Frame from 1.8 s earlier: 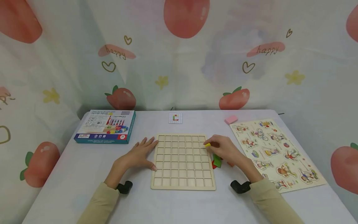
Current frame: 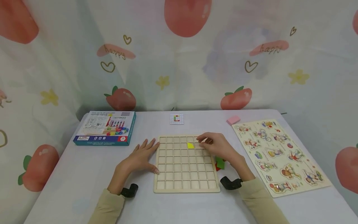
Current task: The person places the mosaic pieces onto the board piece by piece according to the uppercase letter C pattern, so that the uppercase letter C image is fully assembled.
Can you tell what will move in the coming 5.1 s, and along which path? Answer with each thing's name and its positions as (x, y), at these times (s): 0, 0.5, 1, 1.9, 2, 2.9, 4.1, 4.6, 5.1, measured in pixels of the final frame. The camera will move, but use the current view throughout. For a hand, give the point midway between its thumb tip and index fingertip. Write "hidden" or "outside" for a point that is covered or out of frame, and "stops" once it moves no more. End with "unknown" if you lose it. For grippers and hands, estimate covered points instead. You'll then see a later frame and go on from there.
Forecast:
red square tile: hidden (221, 148) (220, 146) (219, 142) (217, 142) (205, 144) (184, 145) stops
right hand: (205, 142) (221, 142) (224, 147) (223, 143) (222, 142) (211, 144) (191, 144) (191, 145) (204, 149)

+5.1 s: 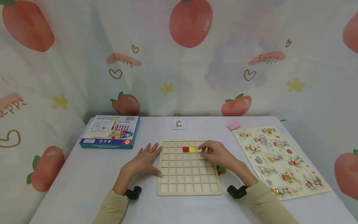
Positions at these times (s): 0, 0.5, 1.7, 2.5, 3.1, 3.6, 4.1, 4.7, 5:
yellow quarter-circle tile: hidden (219, 155) (217, 155) (207, 148) (189, 149) (179, 149) stops
right hand: (206, 152) (222, 155) (223, 155) (211, 147) (195, 148) (185, 146) (185, 148) (189, 147) (198, 148)

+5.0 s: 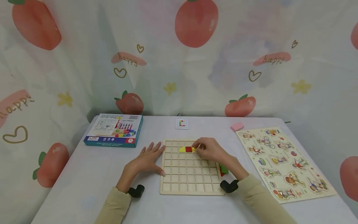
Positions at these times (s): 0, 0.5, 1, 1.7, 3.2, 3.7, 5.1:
green square tile: hidden hidden (223, 163) (222, 162) (189, 154) (182, 154) (182, 155)
right hand: (201, 148) (216, 154) (227, 160) (227, 161) (196, 153) (189, 153) (211, 160)

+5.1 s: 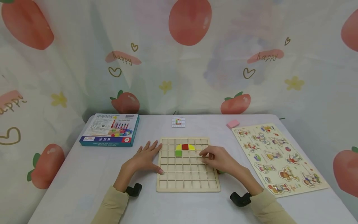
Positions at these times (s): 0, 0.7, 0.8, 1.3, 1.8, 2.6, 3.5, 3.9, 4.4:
green square tile: (220, 171) (222, 168) (222, 168) (220, 167) (210, 162) (191, 159) (182, 160) (181, 160) (179, 160)
right hand: (208, 158) (225, 167) (226, 168) (225, 168) (215, 163) (197, 160) (187, 161) stops

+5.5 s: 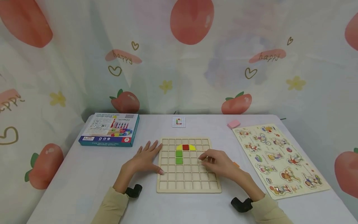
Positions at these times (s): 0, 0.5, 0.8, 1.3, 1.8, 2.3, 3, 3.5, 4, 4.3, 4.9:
red quarter-circle tile: (227, 160) (227, 160) (227, 159) (225, 160) (218, 162) (197, 149) (190, 152) (187, 156) (181, 167) stops
right hand: (208, 161) (227, 157) (229, 158) (230, 161) (222, 159) (200, 150) (193, 149) (192, 154) (186, 165) stops

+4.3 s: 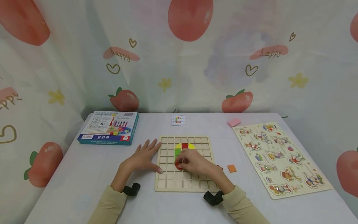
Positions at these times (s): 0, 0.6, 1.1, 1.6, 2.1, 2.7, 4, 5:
orange square tile: (232, 169) (232, 169) (232, 169) (232, 169) (232, 169) (232, 169) (209, 160) (195, 167)
right hand: (183, 165) (185, 164) (203, 166) (220, 166) (230, 166) (233, 169) (213, 160) (202, 167)

